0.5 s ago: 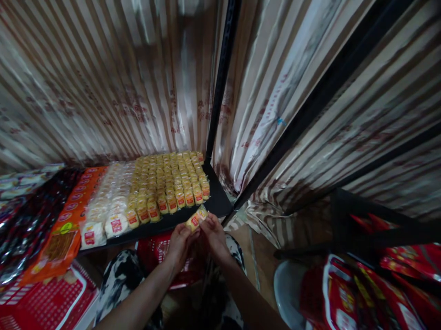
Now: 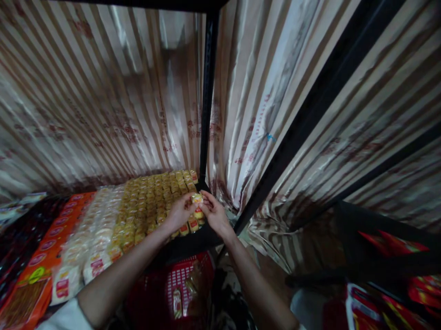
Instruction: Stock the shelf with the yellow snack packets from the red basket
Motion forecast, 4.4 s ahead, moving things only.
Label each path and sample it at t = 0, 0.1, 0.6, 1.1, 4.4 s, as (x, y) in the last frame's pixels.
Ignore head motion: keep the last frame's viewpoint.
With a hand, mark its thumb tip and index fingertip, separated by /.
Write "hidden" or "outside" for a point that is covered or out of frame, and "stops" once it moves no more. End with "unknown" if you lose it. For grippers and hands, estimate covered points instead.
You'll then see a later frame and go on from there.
yellow snack packet: (197, 199) (198, 189) (198, 173) (198, 178) (194, 177)
left hand: (197, 204)/(198, 195) (199, 193)/(201, 187) (197, 172)/(198, 168) (197, 179)/(200, 177) (171, 285)/(170, 284)
right hand: (199, 205)/(200, 193) (200, 193)/(201, 182) (207, 177)/(203, 172) (201, 183)/(199, 181) (167, 286)/(168, 286)

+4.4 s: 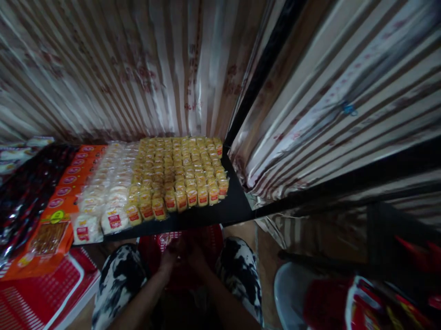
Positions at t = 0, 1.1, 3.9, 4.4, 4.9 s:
yellow snack packet: hidden (234, 153) (220, 151) stops
left hand: (184, 245)/(182, 244) (233, 153)/(236, 143) unknown
right hand: (180, 246)/(180, 244) (240, 158)/(240, 150) (190, 253)/(187, 239) unknown

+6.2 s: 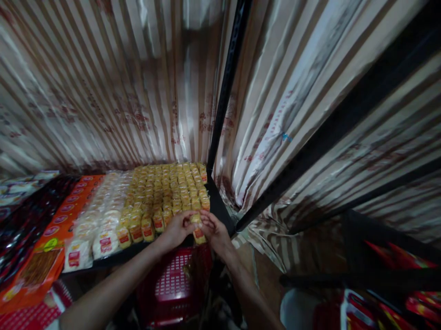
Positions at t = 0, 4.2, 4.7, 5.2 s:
yellow snack packet: (196, 220) (203, 178) stops
left hand: (198, 224)/(199, 214) (176, 258)/(178, 260) (181, 267)/(178, 268) (177, 261)/(179, 255)
right hand: (198, 223)/(199, 212) (187, 252)/(185, 255) unknown

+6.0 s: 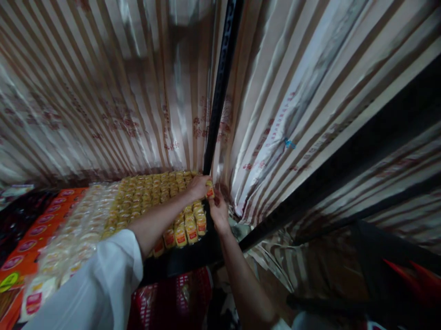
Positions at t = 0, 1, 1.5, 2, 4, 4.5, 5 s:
yellow snack packet: (209, 190) hidden hidden (201, 193) stops
yellow snack packet: hidden hidden hidden hidden hidden (173, 298) (172, 287)
left hand: (208, 186)/(212, 180) (202, 187)/(204, 190) (203, 189)/(205, 189) (208, 232)/(217, 231) unknown
right hand: (210, 196)/(211, 189) (203, 194)/(202, 189) stops

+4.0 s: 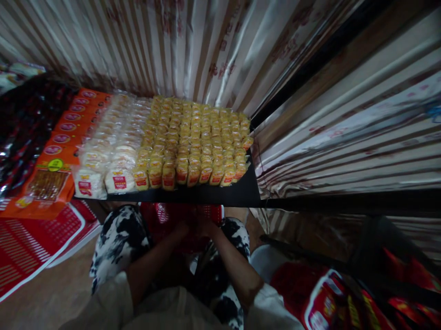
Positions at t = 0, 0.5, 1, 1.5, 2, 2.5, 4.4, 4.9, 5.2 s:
yellow snack packet: hidden (195, 220) (202, 219) (232, 199) (274, 150) (254, 153) (247, 147) stops

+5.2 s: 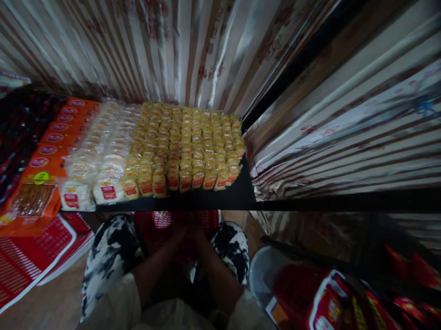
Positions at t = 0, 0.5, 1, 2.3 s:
yellow snack packet: hidden (187, 233) (203, 237) (246, 163)

